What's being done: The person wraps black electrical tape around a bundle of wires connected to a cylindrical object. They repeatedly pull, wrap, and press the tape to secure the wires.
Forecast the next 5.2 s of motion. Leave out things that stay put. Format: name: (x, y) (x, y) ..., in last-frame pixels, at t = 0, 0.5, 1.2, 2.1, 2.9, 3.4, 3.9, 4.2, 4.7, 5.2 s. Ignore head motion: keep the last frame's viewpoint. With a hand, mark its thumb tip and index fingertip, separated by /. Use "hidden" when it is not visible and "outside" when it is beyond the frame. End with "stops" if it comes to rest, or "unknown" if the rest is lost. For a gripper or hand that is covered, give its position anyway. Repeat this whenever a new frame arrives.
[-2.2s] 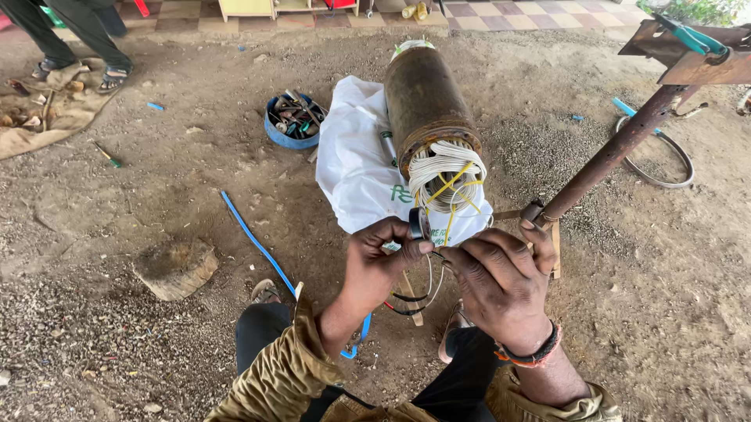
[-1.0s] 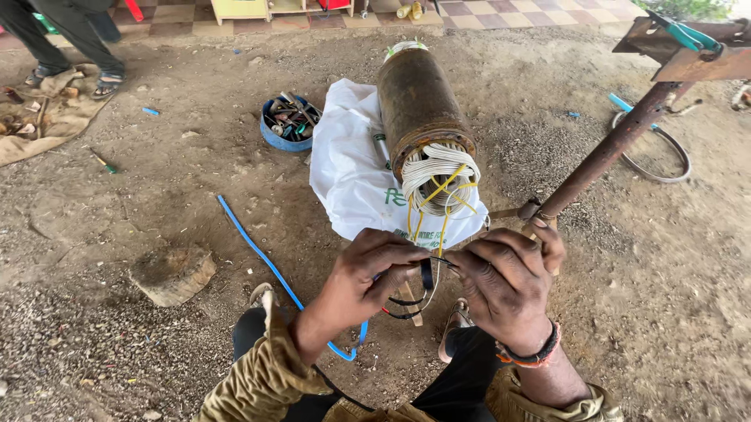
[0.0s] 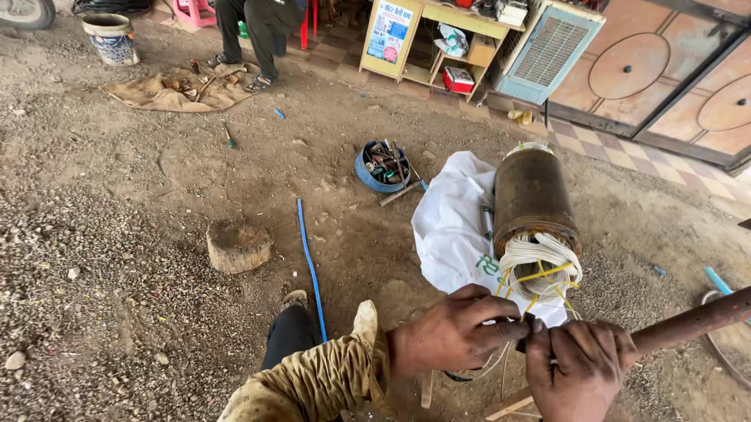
black electrical tape roll: (524, 332) (503, 339) (523, 358) (524, 356) (531, 346) (550, 336) (500, 364) (525, 350) (494, 363) (503, 337)
bundle of motor lead wires: (516, 324) (527, 331) (535, 343) (541, 345) (547, 341) (532, 345) (518, 351) (502, 350) (512, 346) (499, 339)
left hand: (506, 342)/(520, 330) (496, 326)/(515, 319) (505, 347)/(525, 341) (497, 345)/(526, 335) (509, 351)/(535, 342) (507, 350)/(521, 340) (481, 355)/(505, 339) (478, 362)/(501, 345) (475, 343)/(502, 334) (470, 342)/(503, 331)
right hand: (537, 327)/(549, 336) (486, 364)/(507, 343) (548, 330)/(552, 323) (546, 343)/(555, 344) (574, 334)/(553, 339) (521, 341)/(548, 325) (548, 385)/(534, 368) (494, 359)/(519, 334) (516, 377)/(504, 370) (519, 318)/(513, 328)

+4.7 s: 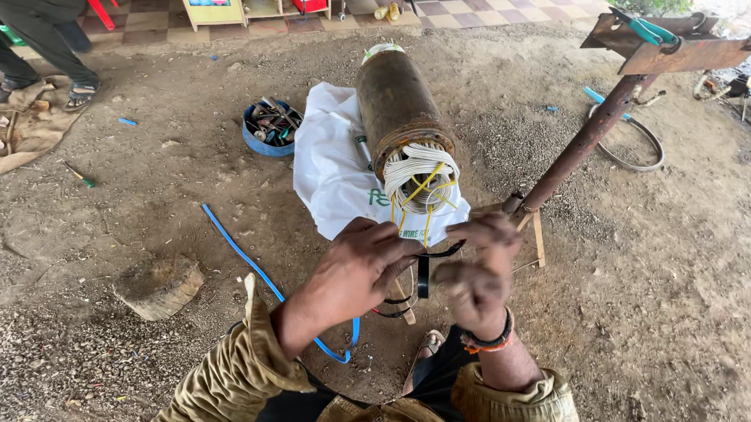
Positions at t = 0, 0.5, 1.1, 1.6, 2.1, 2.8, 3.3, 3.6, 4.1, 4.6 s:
black electrical tape roll: (422, 277) (424, 249) (427, 231) (395, 274) (409, 249) (415, 246) (407, 274) (417, 225) (405, 272) (407, 246)
bundle of motor lead wires: (431, 254) (419, 253) (405, 245) (401, 252) (406, 238) (410, 250) (415, 248) (407, 248) (415, 249) (413, 243)
left hand: (401, 268)/(418, 249) (397, 269)/(417, 246) (396, 268)/(405, 255) (369, 256)/(387, 244) (379, 267)/(397, 249) (394, 265)/(405, 248) (390, 256)/(401, 242) (403, 263)/(403, 249) (393, 257)/(402, 245) (395, 262)/(402, 238)
right hand: (440, 281)/(433, 278) (429, 225)/(429, 236) (406, 249)/(428, 242) (380, 325)/(385, 277) (414, 229)/(419, 242) (404, 231)/(419, 240) (390, 300)/(398, 267) (404, 243)/(423, 239) (399, 300)/(406, 267) (430, 231)/(433, 236)

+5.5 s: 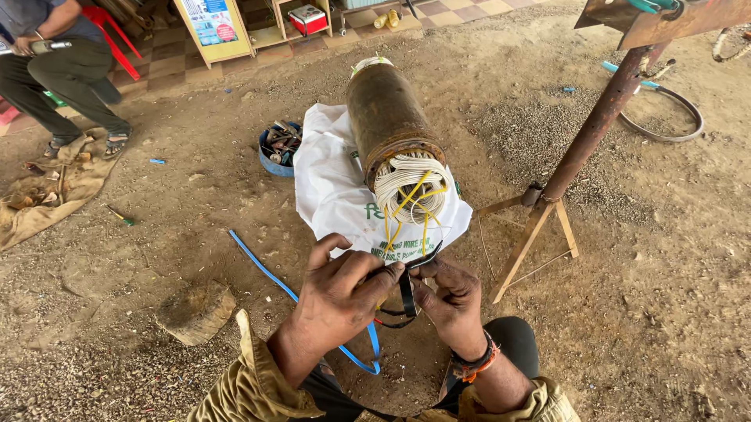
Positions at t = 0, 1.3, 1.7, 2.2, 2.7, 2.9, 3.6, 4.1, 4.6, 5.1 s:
black electrical tape roll: (407, 293) (404, 253) (405, 283) (408, 285) (414, 299) (407, 294) (400, 252) (406, 275) (408, 282) (407, 297)
right hand: (413, 287)/(412, 277) (421, 262)/(414, 230) (407, 277)/(405, 261) (407, 273)/(411, 258) (419, 291)/(417, 274) (430, 290)/(414, 275) (409, 256)/(418, 235) (409, 271)/(402, 255) (404, 270)/(404, 256) (411, 290)/(406, 278)

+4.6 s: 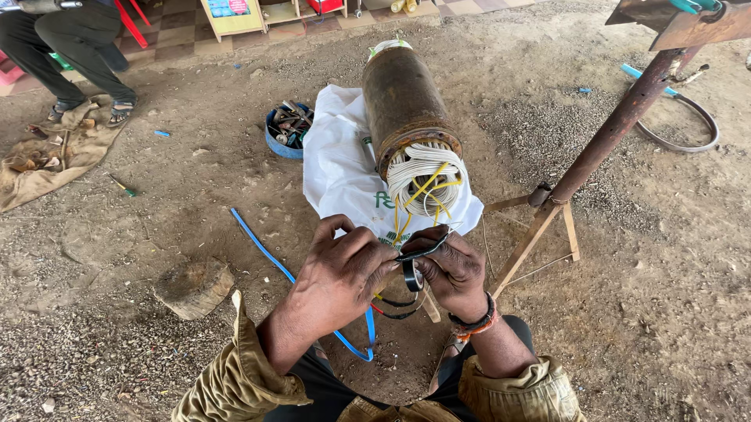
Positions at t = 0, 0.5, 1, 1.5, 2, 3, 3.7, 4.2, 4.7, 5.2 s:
black electrical tape roll: (412, 274) (410, 289) (404, 239) (408, 268) (414, 279) (411, 233) (408, 270) (408, 290) (407, 247) (417, 237)
bundle of motor lead wires: (408, 256) (410, 260) (411, 264) (408, 254) (416, 256) (413, 259) (415, 251) (409, 259) (410, 261) (426, 251)
left hand: (388, 272)/(390, 256) (384, 270)/(398, 254) (392, 278)/(400, 271) (389, 269)/(391, 256) (389, 267)/(401, 253) (402, 270)/(401, 266) (385, 274)/(404, 251) (384, 273)/(394, 256) (382, 276)/(390, 260) (416, 267)/(413, 257)
right hand: (409, 262)/(410, 247) (414, 282)/(410, 269) (409, 258)/(417, 237) (418, 266)/(406, 250) (414, 271)/(416, 257) (420, 251)/(424, 229) (411, 263)/(403, 248) (414, 283)/(411, 266) (416, 271)/(423, 265) (433, 238)/(432, 212)

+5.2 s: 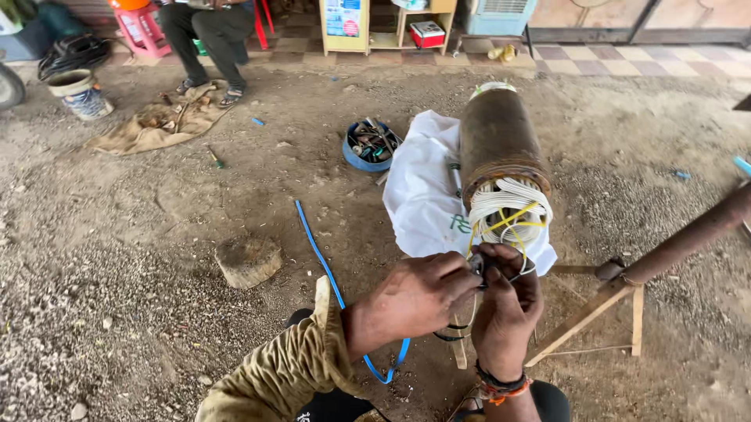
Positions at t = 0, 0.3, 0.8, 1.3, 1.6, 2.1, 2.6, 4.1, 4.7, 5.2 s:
black electrical tape roll: (479, 267) (483, 287) (492, 299) (497, 305) (501, 274) (488, 265) (493, 298) (479, 264) (469, 295) (474, 311)
bundle of motor lead wires: (485, 284) (496, 276) (501, 275) (498, 277) (485, 284) (498, 278) (507, 277) (480, 286) (483, 277) (480, 280)
left hand: (470, 296)/(470, 285) (460, 292)/(490, 267) (463, 294)/(491, 278) (462, 298)/(485, 278) (458, 302)/(473, 278) (476, 303)/(481, 289) (471, 299)/(499, 276) (459, 303)/(469, 288) (451, 291)/(481, 269) (446, 292)/(470, 274)
right hand: (495, 273)/(500, 247) (507, 288)/(496, 263) (504, 287)/(503, 274) (502, 306)/(499, 288) (516, 302)/(495, 287) (508, 269)/(505, 246) (506, 297)/(508, 276) (492, 280)/(492, 270) (474, 294)/(476, 276) (480, 307)/(478, 292)

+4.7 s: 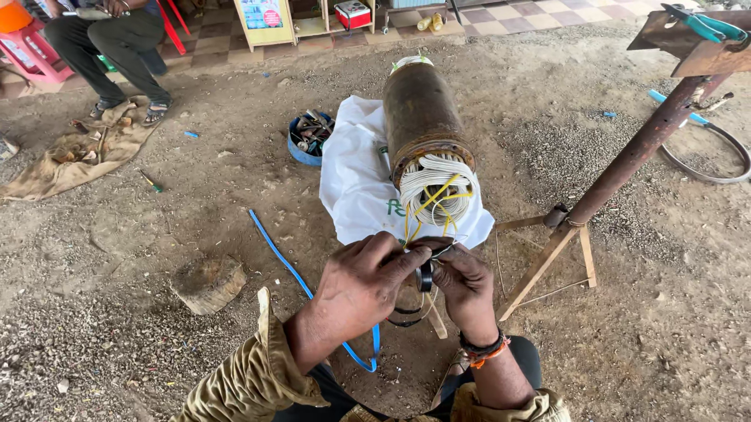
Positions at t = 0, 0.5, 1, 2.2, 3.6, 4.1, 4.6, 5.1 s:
black electrical tape roll: (425, 274) (432, 288) (456, 267) (446, 270) (436, 255) (418, 249) (432, 279) (437, 279)
bundle of motor lead wires: (432, 254) (430, 258) (440, 250) (456, 250) (423, 269) (427, 264) (432, 255) (430, 253)
left hand: (401, 277)/(424, 250) (397, 278)/(416, 256) (410, 282)/(416, 264) (425, 283)/(444, 244) (407, 284)/(415, 264) (410, 284)/(422, 261) (407, 278)/(424, 251) (404, 274)/(418, 255)
right hand: (430, 272)/(428, 254) (437, 283)/(432, 269) (467, 267)/(448, 255) (467, 263)/(462, 242) (457, 293)/(438, 280) (431, 251)/(426, 227) (431, 270)/(430, 256) (436, 271)/(429, 262)

